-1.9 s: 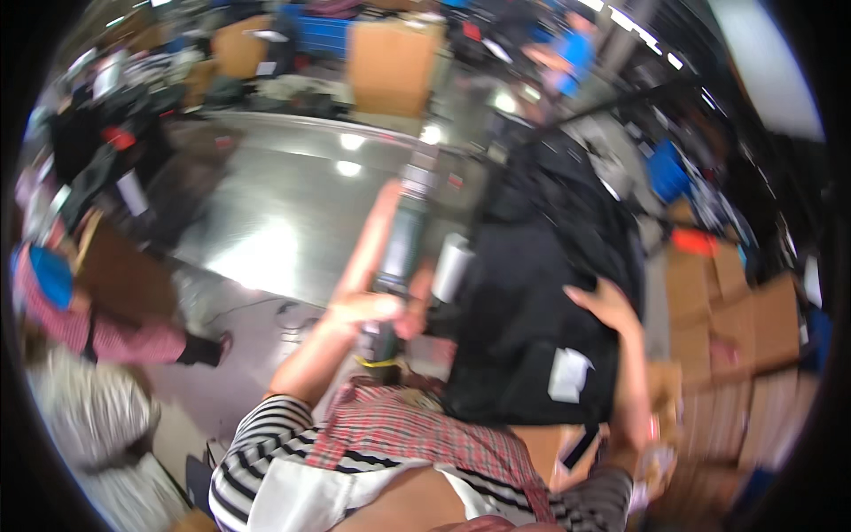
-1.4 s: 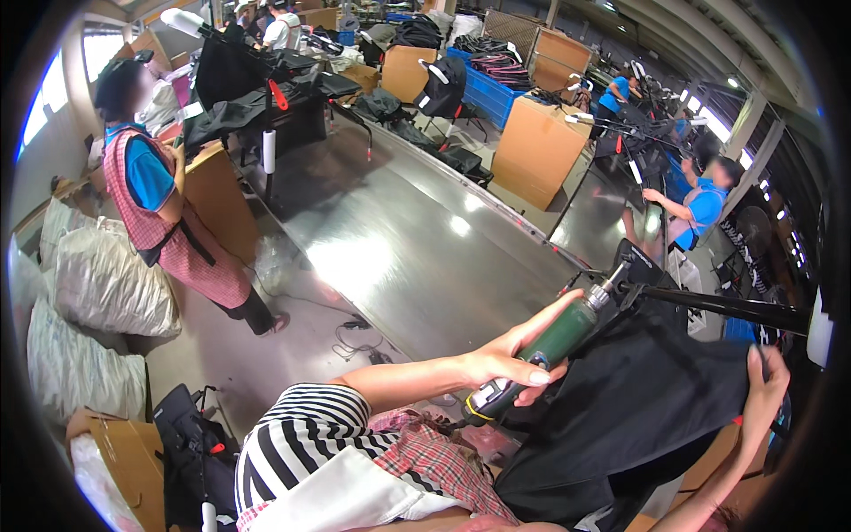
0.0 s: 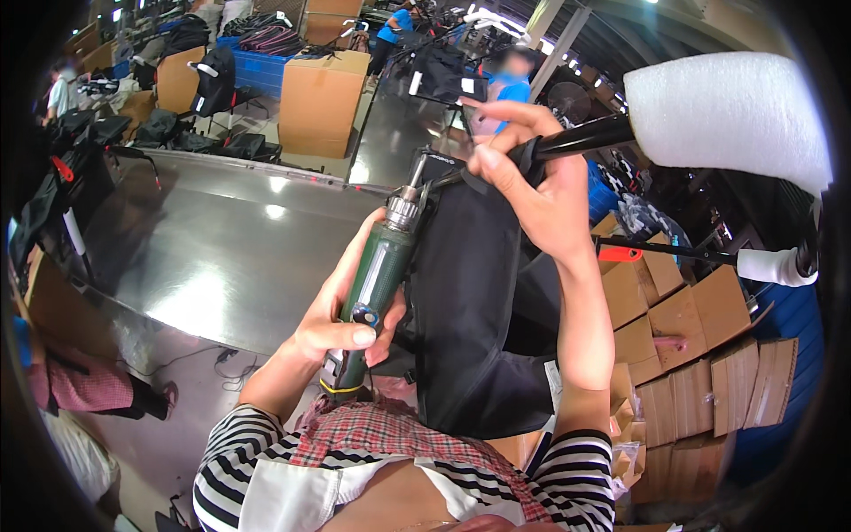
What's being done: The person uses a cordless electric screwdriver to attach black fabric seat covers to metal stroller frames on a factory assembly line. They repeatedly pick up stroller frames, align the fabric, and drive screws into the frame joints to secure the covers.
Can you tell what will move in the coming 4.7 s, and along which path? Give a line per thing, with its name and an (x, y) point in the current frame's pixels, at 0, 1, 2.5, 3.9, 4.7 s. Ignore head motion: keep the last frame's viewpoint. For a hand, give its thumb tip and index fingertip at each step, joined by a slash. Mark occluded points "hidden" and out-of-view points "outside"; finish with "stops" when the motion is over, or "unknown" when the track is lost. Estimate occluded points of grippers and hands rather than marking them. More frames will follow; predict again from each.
green electric screwdriver with cord: (376, 279) (451, 325) (467, 398) (463, 390) (277, 275)
stroller frame with black fabric seat: (485, 293) (508, 298) (490, 302) stops
small black screw: hidden hidden hidden (576, 300) (335, 73)
left hand: (374, 340)/(380, 214) (459, 399)/(458, 244) (450, 459)/(475, 345) (435, 469)/(485, 326) (242, 346)/(303, 209)
right hand: (478, 159)/(491, 126) (539, 176)/(542, 136) (546, 407)/(552, 403) (567, 307)/(586, 295) (440, 243)/(429, 214)

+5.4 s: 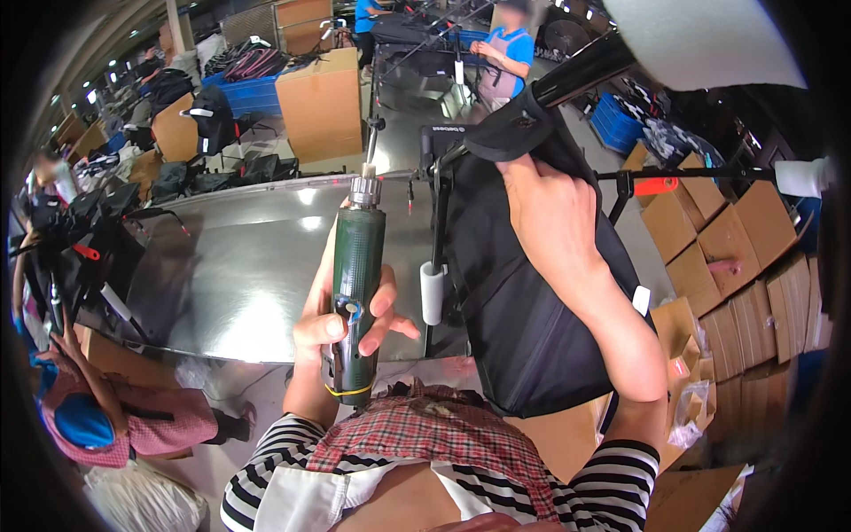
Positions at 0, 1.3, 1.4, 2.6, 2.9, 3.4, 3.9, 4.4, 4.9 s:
green electric screwdriver with cord: (356, 277) (396, 284) (396, 279) (440, 192) (439, 222) (469, 298) (496, 298) stops
stroller frame with black fabric seat: (532, 266) (531, 248) (532, 251) (542, 251) (528, 255) (531, 260) (541, 263) (545, 265) (547, 261)
small black screw: (376, 124) (388, 109) (387, 109) (408, 17) (411, 33) (494, 151) (503, 147) stops
left hand: (337, 325)/(361, 214) (404, 318)/(377, 216) (403, 316)/(376, 215) (487, 213)/(373, 111) (492, 250)/(378, 130) (506, 356)/(441, 225) (529, 335)/(468, 221) (516, 339)/(475, 222) (518, 333)/(475, 217)
right hand: (514, 180)/(512, 159) (468, 169)/(472, 137) (467, 169)/(473, 139) (561, 160)/(603, 106) (499, 153)/(499, 114) (509, 148)/(493, 121) stops

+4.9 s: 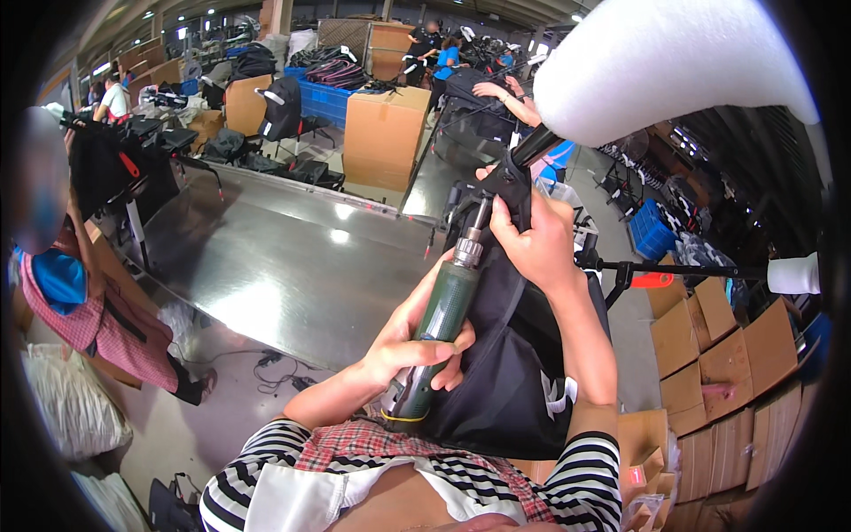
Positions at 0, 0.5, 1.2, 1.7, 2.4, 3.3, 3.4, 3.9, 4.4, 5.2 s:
green electric screwdriver with cord: (444, 317) (357, 361) (374, 399) (373, 433) (324, 439) (320, 339) (343, 338) (371, 323) (365, 327) (365, 327)
stroller frame with black fabric seat: (516, 319) (510, 319) (502, 329) (501, 323) (274, 234) (159, 192) stops
left hand: (451, 354)/(454, 253) (370, 375)/(373, 330) (381, 412)/(395, 391) (391, 428)/(388, 405) (345, 424)/(346, 421) (348, 345)/(332, 327) (366, 347)/(342, 318) (377, 345)/(365, 318) (341, 379)/(336, 357) (352, 393)/(347, 364)
right hand: (503, 202)/(494, 176) (522, 287)/(536, 227) (544, 368)/(559, 345) (596, 274)/(607, 254) (373, 197)/(391, 168) (379, 377)/(377, 375) (386, 393)/(383, 391) (380, 438)/(375, 438) (374, 429)/(373, 429) (371, 442)/(371, 442)

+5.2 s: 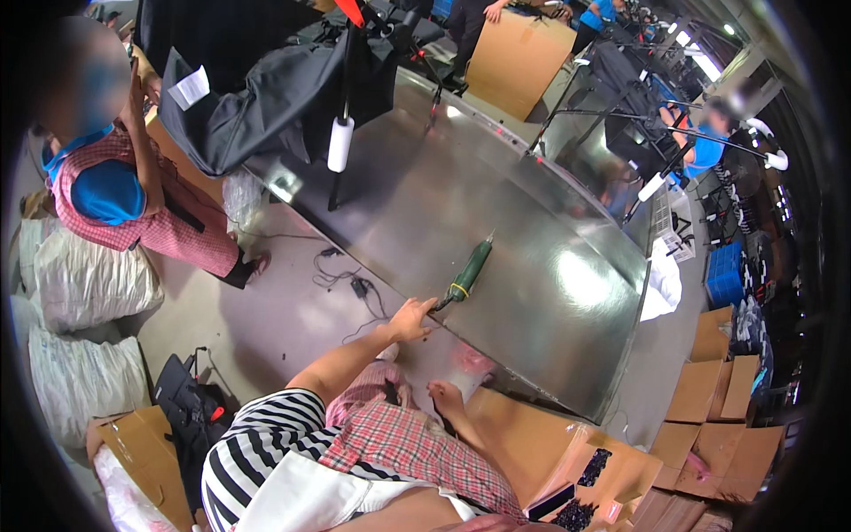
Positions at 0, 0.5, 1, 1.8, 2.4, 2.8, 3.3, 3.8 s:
left hand: (429, 331)/(435, 299) (429, 329)/(435, 299) (429, 328)/(435, 299) (437, 327)/(436, 312) (460, 333)/(455, 321) (348, 397)/(344, 395) (369, 388)/(366, 386) (380, 406)/(376, 374)
right hand: (429, 386)/(428, 384) (416, 417)/(417, 413) (415, 412)/(416, 409) (420, 379)/(420, 377) (472, 310)/(454, 314) (476, 303)/(474, 304) (480, 311)/(476, 313) (372, 383)/(361, 377)

